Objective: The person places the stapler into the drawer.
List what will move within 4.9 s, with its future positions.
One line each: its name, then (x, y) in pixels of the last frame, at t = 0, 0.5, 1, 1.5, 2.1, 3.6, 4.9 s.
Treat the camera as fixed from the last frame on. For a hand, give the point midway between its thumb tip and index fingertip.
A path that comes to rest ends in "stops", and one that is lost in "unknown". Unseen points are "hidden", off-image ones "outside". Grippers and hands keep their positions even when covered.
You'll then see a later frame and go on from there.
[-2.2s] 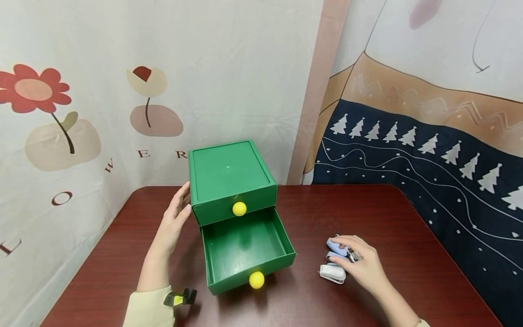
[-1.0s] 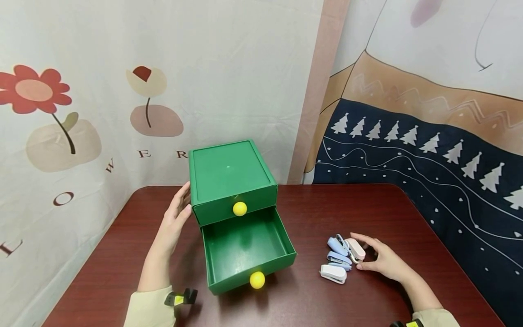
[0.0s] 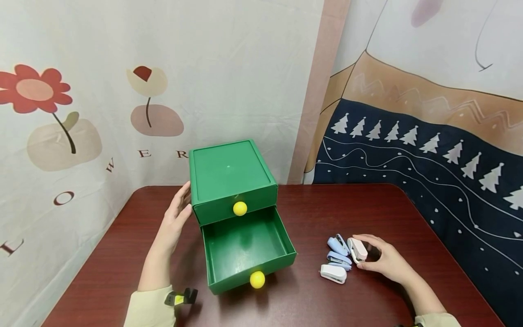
pale pink mini stapler: (357, 250) (349, 244) (334, 238) (309, 231) (278, 232) (275, 240) (275, 240)
right hand: (349, 252) (341, 247) (324, 241) (299, 234) (268, 236) (288, 234) (330, 242)

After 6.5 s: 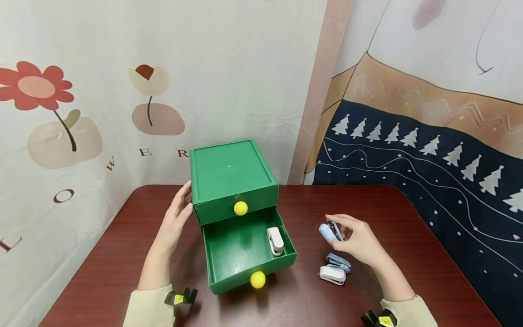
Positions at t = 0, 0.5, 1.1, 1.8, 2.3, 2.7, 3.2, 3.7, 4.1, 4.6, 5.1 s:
light blue mini stapler: (331, 233) (308, 232) (269, 238) (261, 240) (257, 249) stops
right hand: (322, 230) (298, 230) (258, 236) (250, 237) (252, 237) (275, 238) (302, 243) (323, 251) (333, 259) (338, 267) (338, 266)

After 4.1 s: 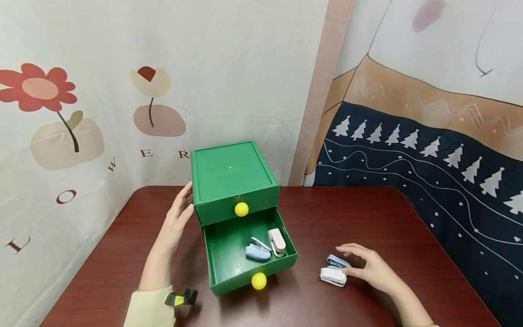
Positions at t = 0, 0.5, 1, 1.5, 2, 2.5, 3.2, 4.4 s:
light blue mini stapler: (339, 263) (339, 263) (339, 263) (340, 261) (336, 248) (321, 239) (281, 233) (246, 258)
right hand: (333, 260) (339, 268) (339, 268) (338, 264) (334, 252) (321, 243) (280, 237) (243, 255)

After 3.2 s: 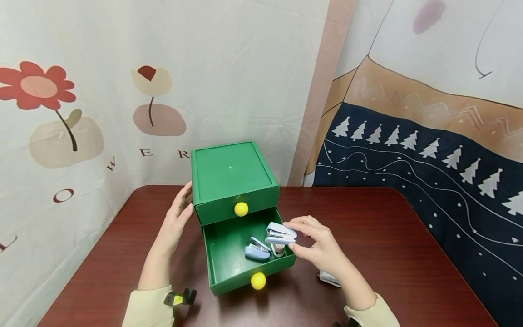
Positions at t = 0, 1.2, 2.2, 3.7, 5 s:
light blue mini stapler: (281, 233) (246, 258) (250, 265) (250, 265) hidden
green drawer with yellow knob: (249, 253) (249, 253) (249, 253) (246, 241) (240, 228)
right hand: (280, 237) (243, 255) (259, 266) (242, 261) (236, 231)

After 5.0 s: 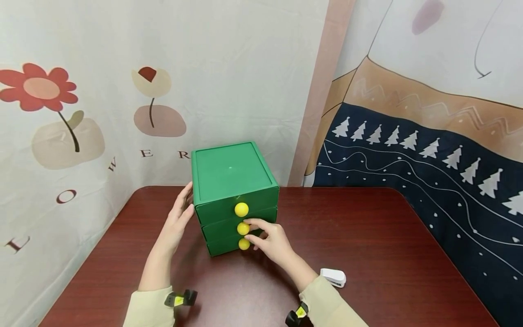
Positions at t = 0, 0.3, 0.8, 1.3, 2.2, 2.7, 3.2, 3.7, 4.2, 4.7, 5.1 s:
green drawer with yellow knob: (239, 243) (239, 243) (240, 243) (242, 246) (247, 258) (249, 264) stops
right hand: (236, 232) (242, 239) (236, 246) (237, 253) (245, 280) (250, 292) (269, 286) (305, 272) (324, 274) (325, 278) (322, 274)

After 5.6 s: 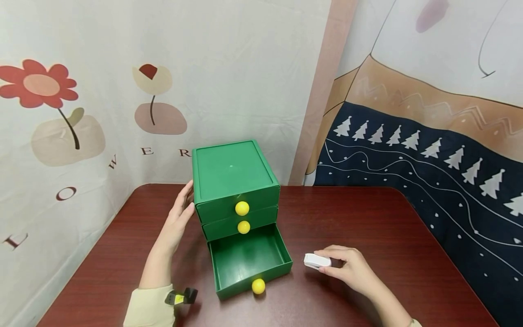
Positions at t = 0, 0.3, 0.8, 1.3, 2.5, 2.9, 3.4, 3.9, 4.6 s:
white mini stapler: (317, 262) (306, 252) (282, 245) (266, 247) (261, 252) stops
right hand: (310, 263) (299, 255) (275, 248) (258, 249) (253, 253) (255, 250) (259, 266) (255, 294) (245, 288)

